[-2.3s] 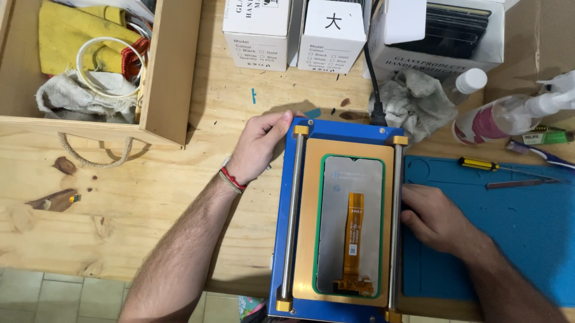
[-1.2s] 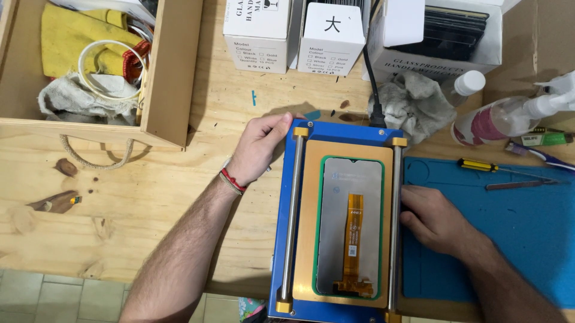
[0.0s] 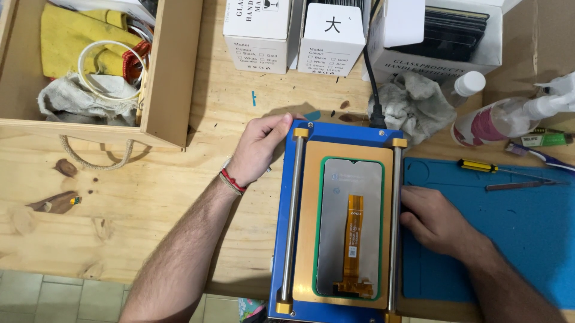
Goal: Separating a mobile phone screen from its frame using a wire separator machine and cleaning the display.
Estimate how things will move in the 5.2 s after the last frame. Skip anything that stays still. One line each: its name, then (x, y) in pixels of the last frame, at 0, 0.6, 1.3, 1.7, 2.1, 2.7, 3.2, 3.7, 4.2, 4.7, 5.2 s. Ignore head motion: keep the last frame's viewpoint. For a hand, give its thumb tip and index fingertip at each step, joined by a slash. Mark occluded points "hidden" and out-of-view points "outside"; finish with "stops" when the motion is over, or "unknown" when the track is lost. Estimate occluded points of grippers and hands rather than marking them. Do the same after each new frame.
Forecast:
left hand: (289, 117)/(307, 127) (290, 118)/(307, 123) (290, 117)/(305, 134) (290, 117)/(307, 129) (290, 117)/(308, 123) (290, 117)/(307, 122) (289, 116)/(307, 129) (290, 117)/(308, 123) (289, 117)/(308, 121) (352, 268)/(376, 193) (428, 253)/(377, 168)
right hand: (397, 216)/(382, 206) (398, 217)/(382, 206) (398, 218)/(382, 206) (396, 216)/(383, 205) (398, 217)/(383, 207) (397, 217)/(383, 206) (398, 216)/(382, 205) (397, 216)/(382, 206) (396, 216)/(381, 203) (396, 217)/(380, 207) (399, 219)/(392, 218)

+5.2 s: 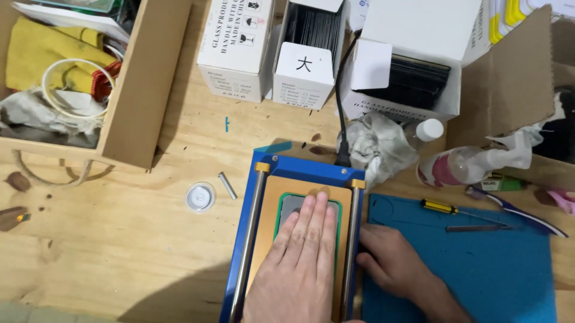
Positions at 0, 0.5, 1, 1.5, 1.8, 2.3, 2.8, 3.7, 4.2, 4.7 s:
left hand: (375, 298)/(331, 207) (382, 316)/(332, 207) (384, 320)/(330, 208) (136, 205)/(166, 214) (191, 172)/(175, 196) (208, 189)/(185, 207) (191, 176)/(186, 151) (155, 183)/(170, 189) (189, 194)/(198, 187) (192, 216)/(186, 218)
right hand: (356, 257)/(353, 253) (355, 255)/(352, 250) (354, 254)/(352, 249) (357, 251)/(351, 243) (358, 253)/(368, 250) (410, 242)/(423, 240) (456, 242)/(488, 206) (411, 262)/(412, 282) (336, 314)/(358, 220) (234, 294)/(285, 201)

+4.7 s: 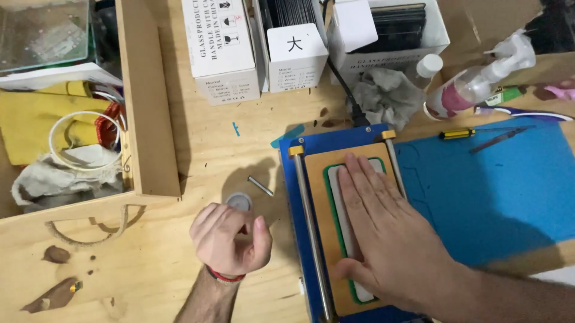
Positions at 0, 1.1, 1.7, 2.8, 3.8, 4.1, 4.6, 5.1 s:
small round spool of cutting wire: (238, 203) (239, 208) (244, 199) (229, 209) (245, 212) (222, 195) (235, 199) (243, 203)
short metal rod (wire handle): (261, 186) (261, 186) (264, 165) (372, 182) (393, 188) hidden hidden hidden
left hand: (259, 216)/(252, 221) (252, 212)/(225, 192) (256, 214)/(237, 189) (245, 214)/(233, 201) (246, 214)/(227, 211) (232, 194)/(214, 186) (248, 188)/(231, 200) (258, 200)/(227, 190)
right hand: (329, 270)/(340, 170) (250, 193)/(256, 175) (252, 177)/(254, 167) (341, 159)/(343, 176) (367, 179)/(360, 178) (287, 139)/(288, 129) (261, 132)/(263, 133) (261, 143)/(253, 129)

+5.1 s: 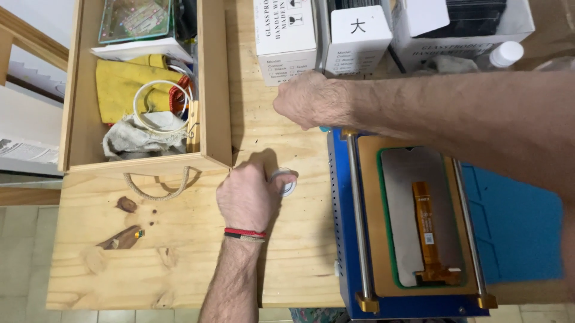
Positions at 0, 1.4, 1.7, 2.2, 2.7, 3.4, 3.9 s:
small round spool of cutting wire: (284, 181) (272, 185) stops
left hand: (300, 177)/(272, 165) (337, 118)/(359, 110) (337, 117)/(358, 111) (338, 119)/(358, 112) (338, 120)/(359, 113) (342, 125)/(354, 121) outside
right hand: (306, 126)/(301, 112) (451, 159)/(458, 180) (454, 158)/(455, 181) (454, 160)/(456, 182) (455, 161)/(453, 181) (452, 168)/(440, 175) (457, 178)/(450, 186)

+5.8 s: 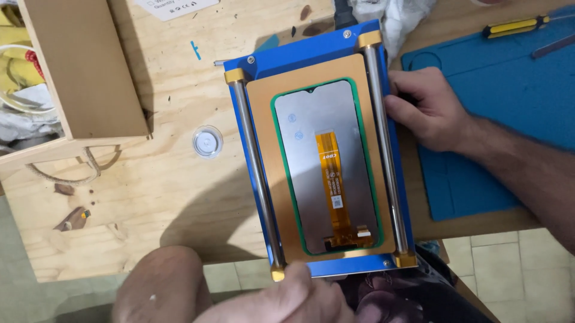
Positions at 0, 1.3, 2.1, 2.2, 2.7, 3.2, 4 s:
left hand: (325, 295)/(350, 286) (314, 252)/(290, 255) (211, 55)/(240, 34) stops
right hand: (387, 106)/(379, 112) (388, 98)/(392, 109) (372, 81)/(381, 110) stops

